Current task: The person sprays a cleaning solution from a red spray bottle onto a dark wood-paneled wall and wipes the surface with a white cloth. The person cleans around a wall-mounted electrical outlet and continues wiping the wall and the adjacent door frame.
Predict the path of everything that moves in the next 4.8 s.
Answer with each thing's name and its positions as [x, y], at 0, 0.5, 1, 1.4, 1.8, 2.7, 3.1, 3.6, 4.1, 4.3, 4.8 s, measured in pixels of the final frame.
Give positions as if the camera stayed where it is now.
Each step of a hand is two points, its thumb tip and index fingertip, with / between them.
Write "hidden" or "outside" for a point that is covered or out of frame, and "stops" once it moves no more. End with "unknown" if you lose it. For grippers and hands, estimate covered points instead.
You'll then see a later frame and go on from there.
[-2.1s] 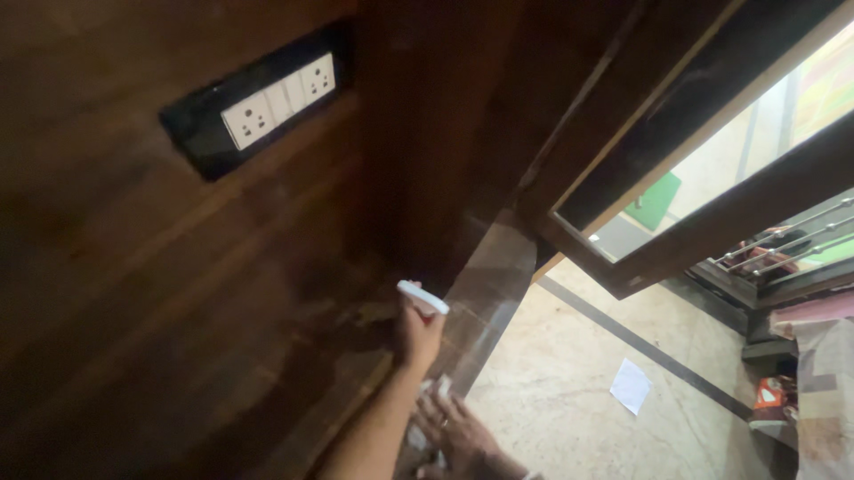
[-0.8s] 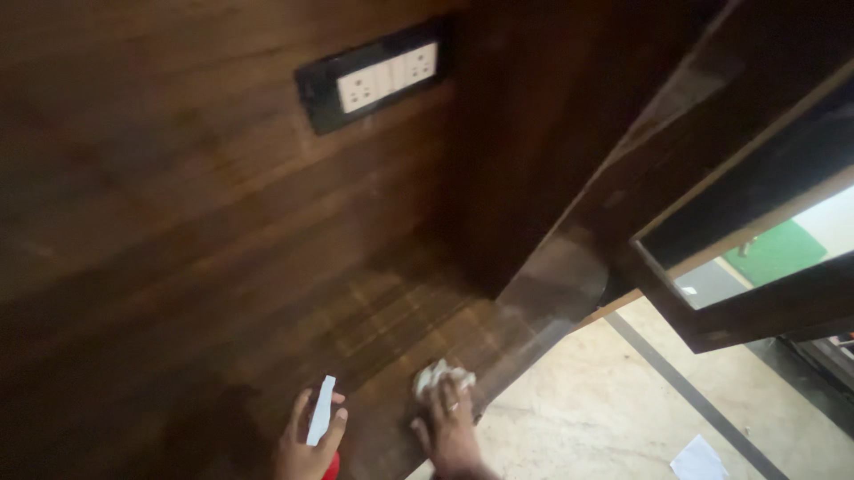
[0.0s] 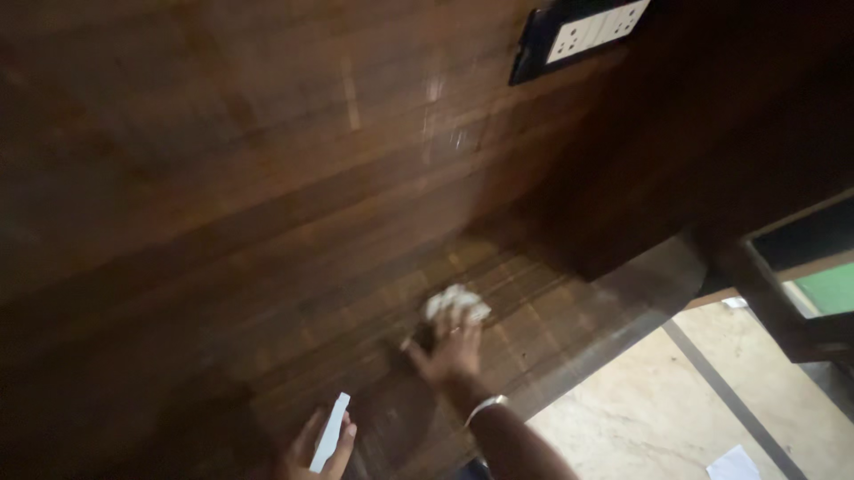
red spray bottle with white nozzle: [328, 437] [316, 434] [336, 415] [348, 392] [357, 388] [364, 394] [362, 379] [327, 386] [335, 421] [331, 426] [302, 428]
crumpled white cloth: [456, 305] [483, 352] [403, 366] [489, 288] [441, 254] [375, 295] [441, 289] [440, 300] [353, 355] [417, 281] [345, 334]
left hand: [350, 432]/[342, 416] [337, 424]/[333, 411] [356, 405]/[348, 391] [366, 386]/[358, 366] [374, 382]/[370, 369] [379, 388]/[367, 371] [378, 377]/[365, 357] [349, 370]/[331, 356] [346, 416]/[336, 392] [339, 411]/[329, 389] [334, 394]/[325, 373]
right hand: [404, 343]/[440, 298] [444, 393]/[475, 347] [377, 428]/[399, 368] [458, 319]/[481, 283] [408, 290]/[423, 257] [358, 335]/[369, 295] [427, 325]/[434, 289] [412, 332]/[435, 294] [348, 409]/[340, 367] [395, 315]/[406, 281] [354, 361]/[336, 336]

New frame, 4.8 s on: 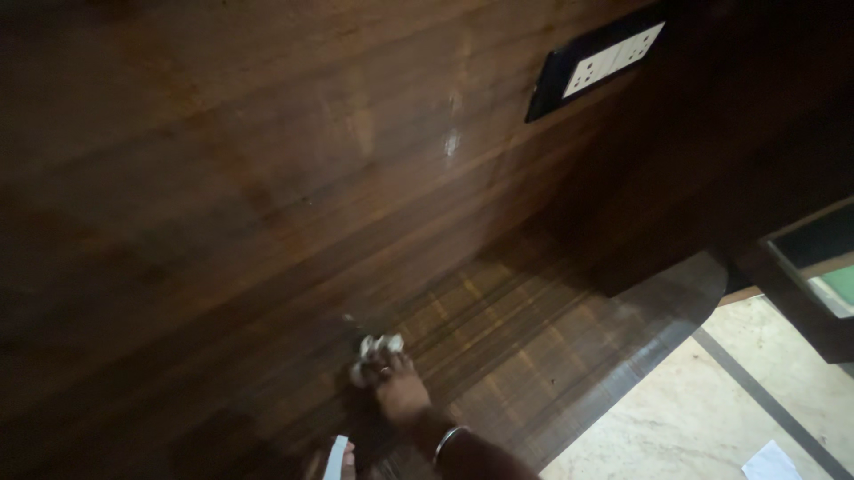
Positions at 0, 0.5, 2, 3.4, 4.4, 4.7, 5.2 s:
red spray bottle with white nozzle: [335, 460] [320, 465] [365, 373] [361, 385] stops
crumpled white cloth: [376, 356] [375, 294] [428, 279] [522, 210] [500, 228] [502, 217] [499, 235]
left hand: [367, 424]/[357, 401] [370, 393]/[361, 370] [382, 363]/[373, 347] [382, 372]/[376, 364] stops
right hand: [385, 385]/[367, 357] [403, 275]/[374, 276] [455, 265]/[432, 266] [513, 201]/[531, 199] [524, 210]/[505, 209] [517, 220]/[494, 215] [531, 226]/[498, 225]

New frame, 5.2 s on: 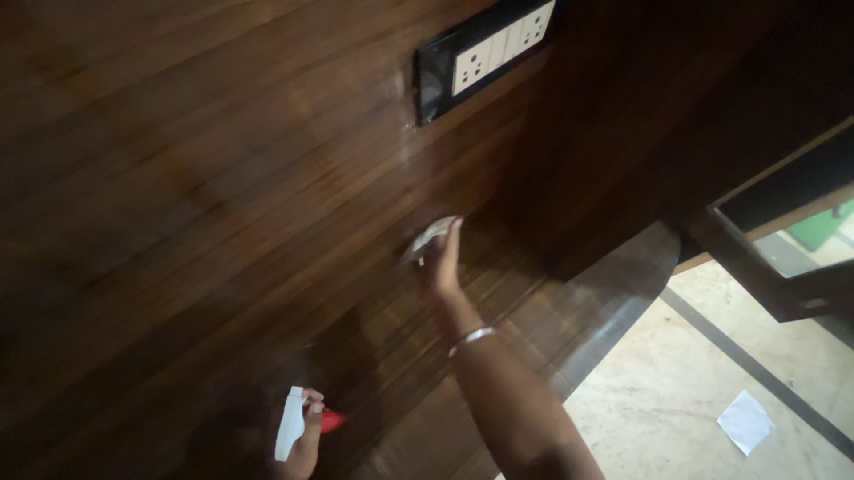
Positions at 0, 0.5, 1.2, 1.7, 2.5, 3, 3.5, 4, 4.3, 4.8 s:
red spray bottle with white nozzle: [296, 423] [296, 422] [293, 419] [290, 423] [293, 416] [292, 425] [297, 433] [308, 408] [344, 372] [249, 410]
crumpled white cloth: [431, 237] [445, 229] [465, 206] [457, 191] [470, 190] [491, 191] [484, 215] [448, 252] [404, 316] [474, 318]
left hand: [318, 404]/[317, 400] [318, 400]/[315, 396] [314, 392]/[312, 390] [314, 389]/[310, 387] [319, 376]/[312, 373] [317, 384]/[312, 377] [318, 398]/[311, 390] [325, 390]/[316, 378] [361, 359]/[351, 336] [275, 385]/[280, 370]
right hand: [460, 225]/[432, 226] [458, 216]/[453, 216] [486, 193]/[463, 200] [447, 177]/[452, 176] [448, 192]/[460, 182] [472, 205]/[487, 191] [467, 244]/[481, 215] [452, 280]/[442, 251] [414, 336]/[397, 310] [486, 335]/[481, 314]

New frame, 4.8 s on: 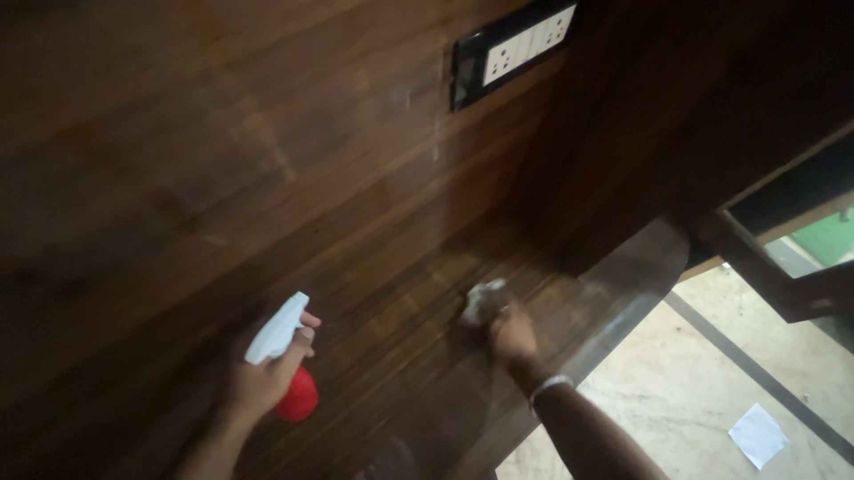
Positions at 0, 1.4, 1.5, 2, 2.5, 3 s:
red spray bottle with white nozzle: [284, 353] [252, 411] [246, 421] [255, 452] [262, 455] [271, 455]
crumpled white cloth: [483, 301] [328, 407] [369, 379] [375, 400] [479, 359] [395, 441]
left hand: [307, 334]/[311, 321] [277, 389]/[274, 378] [272, 395]/[269, 383] [280, 425]/[278, 413] [285, 428]/[283, 419] [294, 430]/[294, 420]
right hand: [494, 318]/[490, 298] [315, 470]/[321, 408] [354, 433]/[369, 378] [348, 469]/[369, 401] [435, 397]/[472, 350] outside/[391, 451]

